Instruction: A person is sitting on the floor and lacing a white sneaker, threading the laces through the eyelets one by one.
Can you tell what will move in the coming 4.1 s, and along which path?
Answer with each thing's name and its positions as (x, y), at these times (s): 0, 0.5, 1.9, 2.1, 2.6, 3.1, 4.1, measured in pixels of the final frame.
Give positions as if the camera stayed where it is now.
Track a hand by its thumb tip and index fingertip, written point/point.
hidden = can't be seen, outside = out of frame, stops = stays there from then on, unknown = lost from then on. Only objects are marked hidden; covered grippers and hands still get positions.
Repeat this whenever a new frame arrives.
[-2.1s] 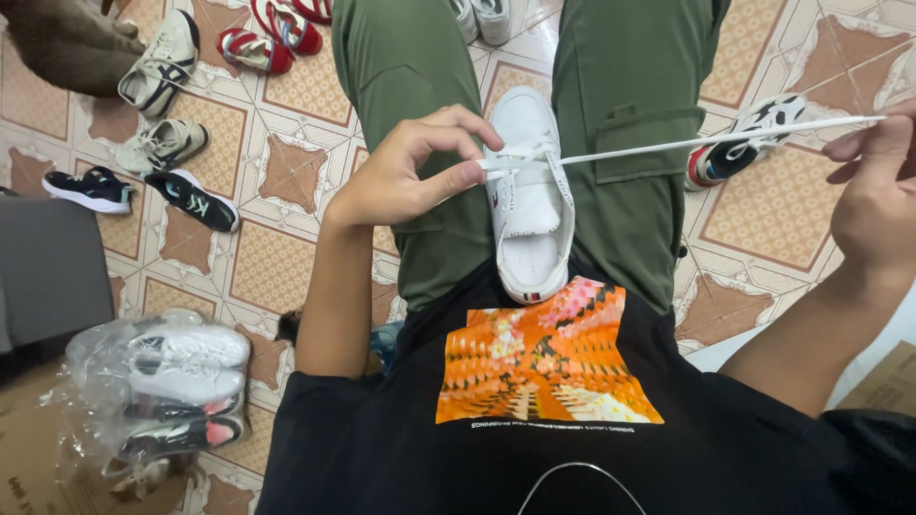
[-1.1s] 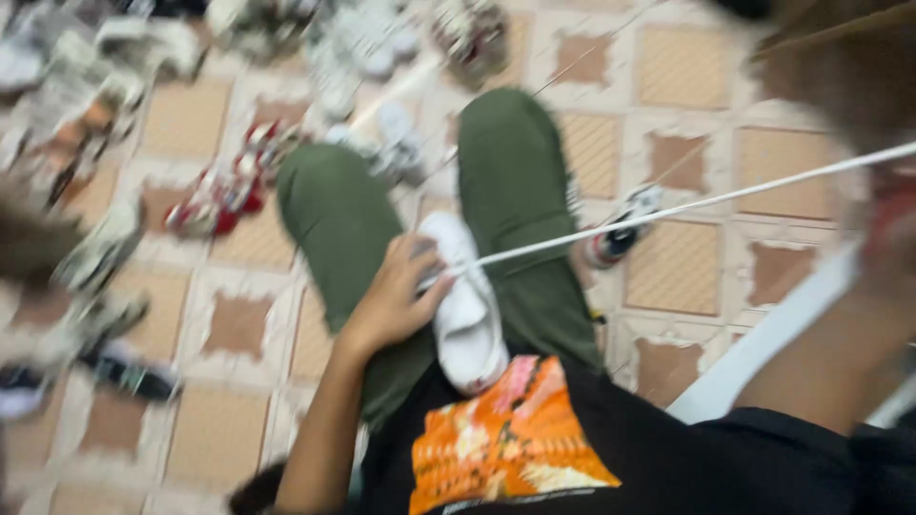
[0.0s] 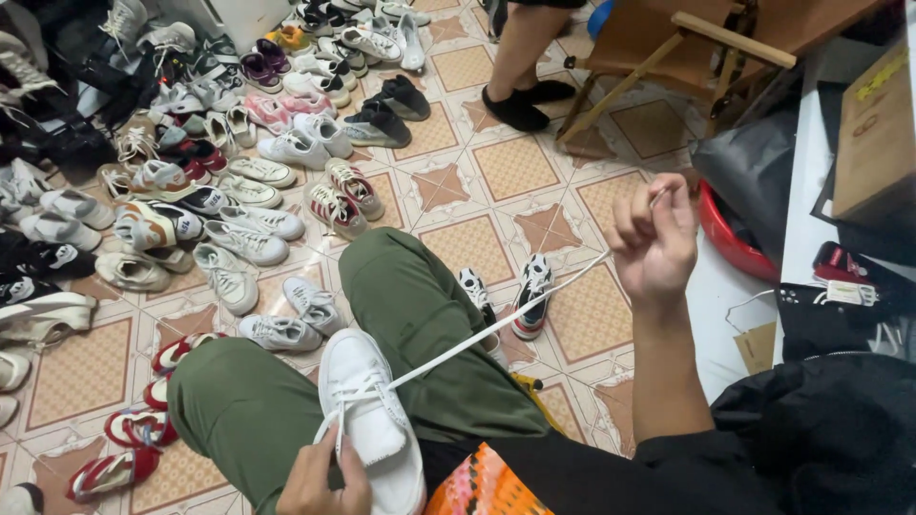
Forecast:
white shoelace: (487, 332) (480, 350) (454, 362) (440, 364) (429, 374) (425, 381) (308, 441)
left hand: (342, 449)/(335, 425) (364, 452)/(354, 431) (355, 427)/(351, 418) (352, 429)/(347, 416) (350, 431)/(340, 416) (341, 427)/(341, 418) (277, 447)/(283, 443)
right hand: (666, 193)/(659, 190) (648, 232)/(657, 212) (385, 418)/(382, 411) (373, 417)/(374, 409) (362, 414)/(364, 408) (353, 418)/(353, 414) (389, 400)/(372, 388)

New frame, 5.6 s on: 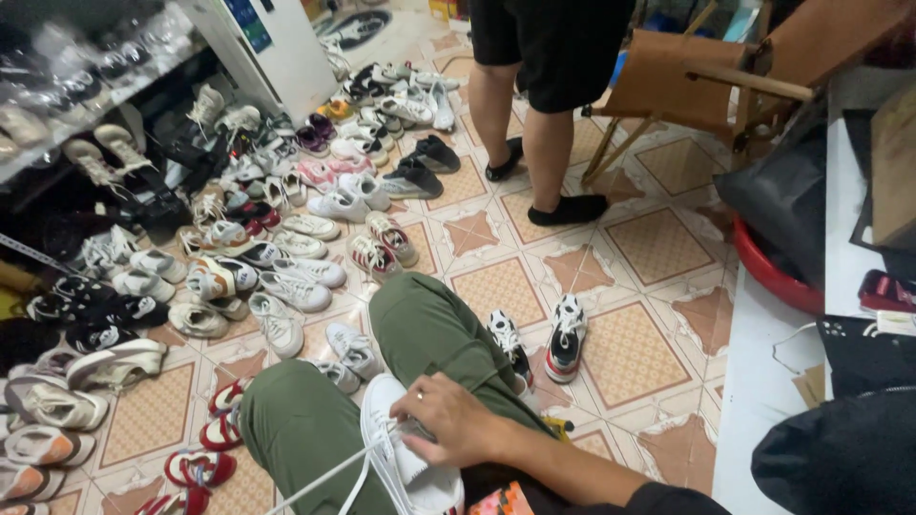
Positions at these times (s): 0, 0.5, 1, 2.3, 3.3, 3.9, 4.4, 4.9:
white sneaker with striped heel tab: (404, 449) (405, 437) (406, 446) (410, 456) (402, 441) (396, 440) (397, 431) (382, 438)
white shoelace: hidden hidden (363, 453) (382, 434) hidden hidden (343, 464) (371, 451)
right hand: (410, 438)/(398, 415) (427, 424)/(416, 405) (428, 426)/(416, 404) (430, 432)/(416, 410) (418, 424)/(409, 405) (411, 425)/(399, 413) (410, 428)/(406, 406) (404, 425)/(402, 417)

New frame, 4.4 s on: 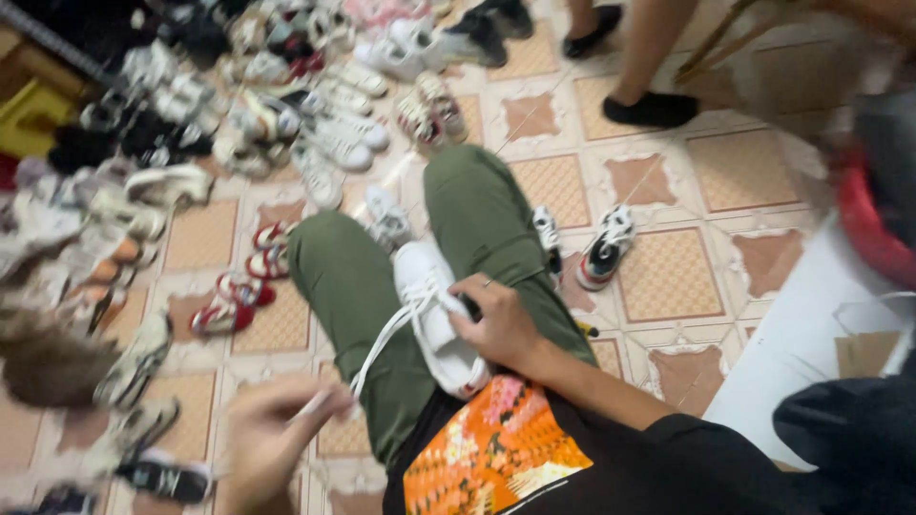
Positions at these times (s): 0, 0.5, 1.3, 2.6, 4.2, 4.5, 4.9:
white sneaker with striped heel tab: (439, 318) (423, 321) (424, 325) (426, 330) (411, 335) (404, 335) (398, 314)
white shoelace: (384, 338) (423, 330) (383, 357) (458, 287) hidden (468, 306) (413, 312)
left hand: (343, 397)/(345, 400) (435, 319)/(433, 324) (426, 315)/(428, 322) (387, 319)/(401, 334) (390, 344)/(388, 336) (389, 343)/(385, 336) (395, 352)/(389, 335)
right hand: (452, 317)/(451, 296) (447, 313)/(446, 306) (447, 310)/(439, 305) (483, 247)/(478, 248) unknown

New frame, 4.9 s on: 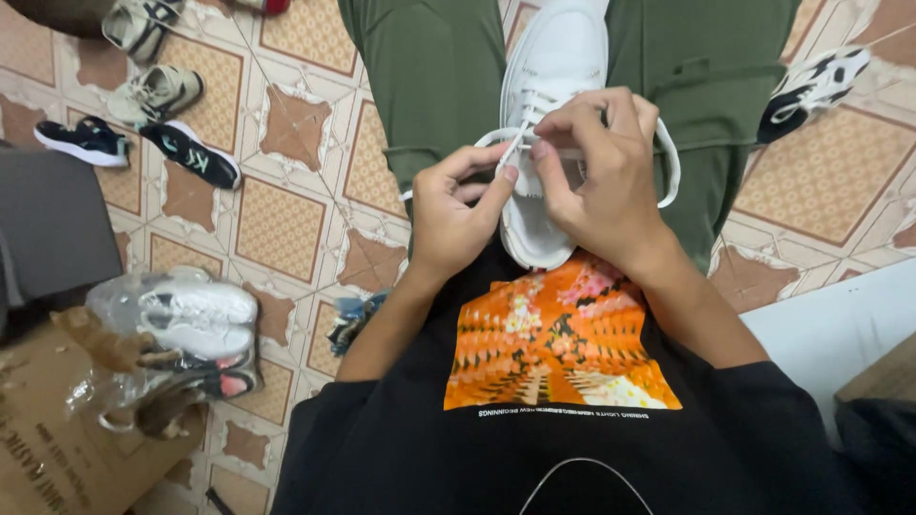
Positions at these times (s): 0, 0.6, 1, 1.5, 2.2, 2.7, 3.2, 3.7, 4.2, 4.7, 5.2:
white sneaker with striped heel tab: (544, 132) (541, 147) (544, 144) (562, 143) (572, 142) (573, 138) (561, 138) (562, 146) stops
white shoelace: (532, 124) (530, 130) (525, 143) (496, 142) (462, 153) (516, 142) (523, 134) (531, 138) (525, 211) (552, 215) (588, 134)
left hand: (511, 180)/(510, 152) (511, 180)/(515, 144) (500, 156)/(504, 147) (416, 147)/(421, 138) (217, 172)/(217, 172) (256, 214)/(260, 208) (497, 130)/(496, 123) (508, 146)/(495, 163) (157, 486)/(246, 436) outside (583, 168)/(586, 160)
right hand: (542, 150)/(541, 133) (534, 156)/(532, 142) (553, 155)/(550, 131) (617, 136)/(627, 104) (583, 162)/(596, 87) (593, 146)/(611, 110) (592, 169)/(611, 141) (591, 173)/(607, 153) stops

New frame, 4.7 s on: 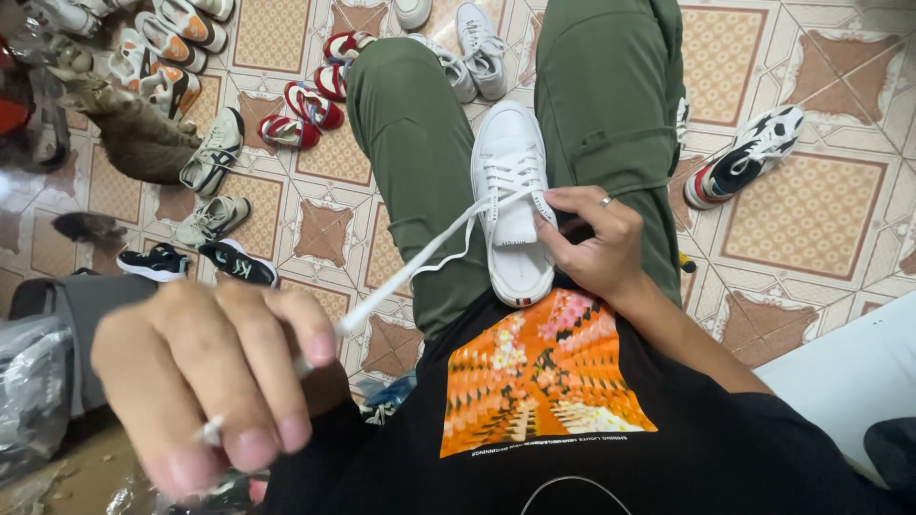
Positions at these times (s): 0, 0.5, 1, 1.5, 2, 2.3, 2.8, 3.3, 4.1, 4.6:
white shoelace: (426, 253) (518, 188) (521, 182) (528, 182) (551, 203) (559, 201) (582, 198) (643, 199) (599, 207) (491, 194)
left hand: (218, 472)/(200, 477) (525, 214)/(526, 207) (528, 214)/(524, 217) (528, 216)/(522, 216) (510, 206)/(502, 210) (501, 207)/(494, 213) (500, 219)/(490, 207) (509, 246)/(504, 210) (486, 237)/(475, 229) (483, 231)/(476, 225)
right hand: (544, 219)/(550, 199) (548, 214)/(555, 202) (550, 214)/(554, 198) (556, 214)/(545, 200) (608, 186)/(600, 186) (680, 168)/(687, 166) (818, 152)/(818, 147) outside (891, 139)/(887, 118) (515, 214)/(507, 203)

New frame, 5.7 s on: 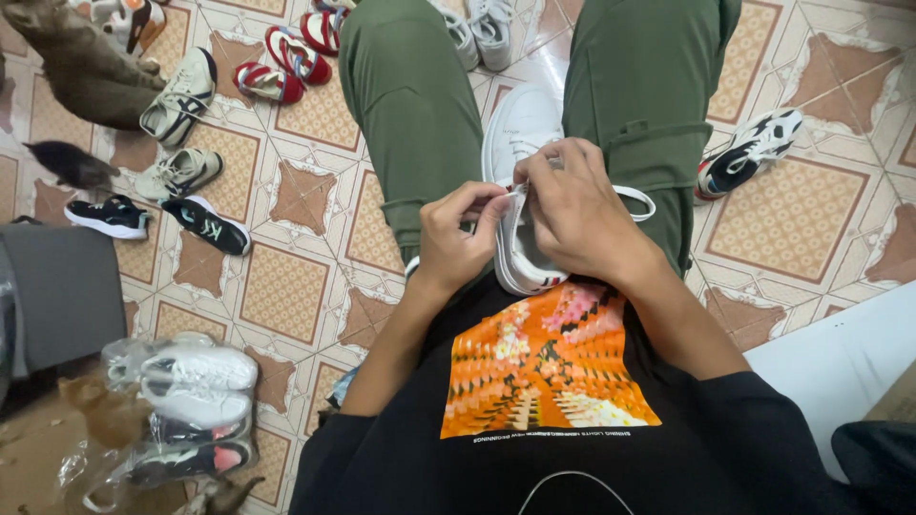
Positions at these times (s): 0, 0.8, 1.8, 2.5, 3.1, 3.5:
white sneaker with striped heel tab: (524, 186) (533, 202) (537, 194) (529, 194) (536, 226) (542, 223)
white shoelace: (521, 185) (480, 198) (542, 166) (473, 230) (456, 205) hidden
left hand: (504, 193)/(505, 194) (360, 199)/(363, 207) (517, 182)/(502, 182) (326, 299)/(342, 324) (319, 205)/(295, 213) unknown
right hand: (533, 193)/(521, 182) (575, 189)/(583, 158) (576, 201)/(584, 194) (575, 208)/(584, 203) (566, 231)/(575, 221) (568, 228)/(580, 216)

